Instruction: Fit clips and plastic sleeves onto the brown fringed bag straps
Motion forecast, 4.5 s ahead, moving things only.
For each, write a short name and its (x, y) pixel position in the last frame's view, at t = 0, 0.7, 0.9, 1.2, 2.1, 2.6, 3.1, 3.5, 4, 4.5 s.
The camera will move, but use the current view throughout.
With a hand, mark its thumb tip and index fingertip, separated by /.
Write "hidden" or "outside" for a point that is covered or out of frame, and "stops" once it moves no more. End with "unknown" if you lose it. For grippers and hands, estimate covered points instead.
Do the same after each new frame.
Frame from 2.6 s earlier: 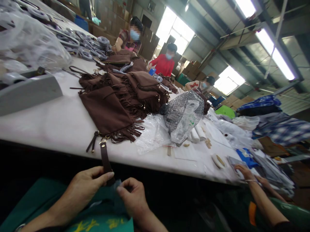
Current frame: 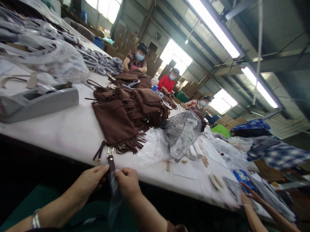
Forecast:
translucent plastic strap sleeve: (114, 205) (103, 197) (111, 194) (111, 192) (105, 191) (103, 189) (106, 183) (100, 190) (101, 189) (102, 187)
left hand: (112, 166)/(110, 172) (110, 171)/(109, 182) (109, 169)/(110, 176) (111, 171)/(109, 177) (108, 162)/(108, 168) (109, 162)/(107, 165) (114, 164)/(112, 169) (111, 176)/(109, 184) (110, 178)/(108, 187) (110, 177)/(107, 186)
right hand: (116, 172)/(116, 180) (109, 178)/(112, 187) (115, 171)/(115, 180) (116, 163)/(113, 169) (112, 173)/(111, 179) (114, 168)/(112, 173) (115, 158)/(111, 161) (115, 171)/(113, 178) (114, 160)/(110, 166) (114, 160)/(110, 161)

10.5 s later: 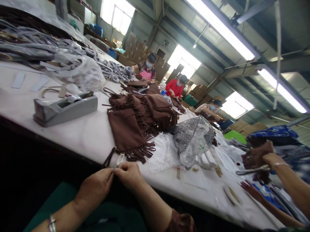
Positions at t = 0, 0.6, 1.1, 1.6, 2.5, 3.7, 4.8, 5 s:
translucent plastic strap sleeve: (116, 170) (114, 173) (112, 172) (110, 172) (106, 187) (96, 197) (94, 202) (93, 204)
right hand: (114, 170)/(115, 175) (117, 182)/(113, 166) (107, 196)/(110, 165) (107, 203)/(116, 168) (100, 202)/(114, 168) (118, 171)/(112, 174) (114, 177)/(113, 180) (109, 176)/(109, 180)

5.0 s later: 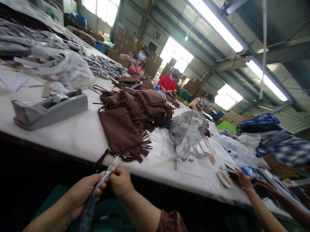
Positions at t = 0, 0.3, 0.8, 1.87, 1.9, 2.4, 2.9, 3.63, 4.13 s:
translucent plastic strap sleeve: (91, 203) (91, 204) (106, 183) (97, 197) (97, 197) (97, 196) (105, 188) (107, 187) (112, 177)
left hand: (110, 172)/(107, 179) (110, 171)/(107, 182) (110, 176)/(107, 187) (109, 176)/(107, 176) (109, 176)/(107, 175) (108, 177)/(105, 175) (106, 180)/(107, 180) (106, 181)/(109, 177) (110, 152)/(108, 153)
right hand: (106, 174)/(107, 178) (101, 174)/(106, 179) (110, 175)/(109, 176) (109, 175)/(106, 174) (109, 175)/(106, 174) (107, 176)/(106, 176) (108, 176)/(107, 177) (110, 175)/(110, 178) (118, 182)/(113, 177)

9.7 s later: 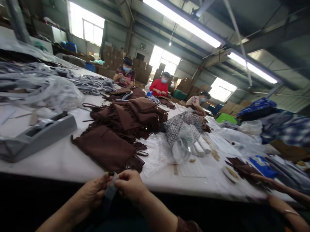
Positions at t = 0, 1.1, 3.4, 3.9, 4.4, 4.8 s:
translucent plastic strap sleeve: (110, 192) hidden hidden (117, 177) (121, 189) (119, 197)
right hand: (115, 182)/(115, 181) (147, 168)/(146, 164) unknown

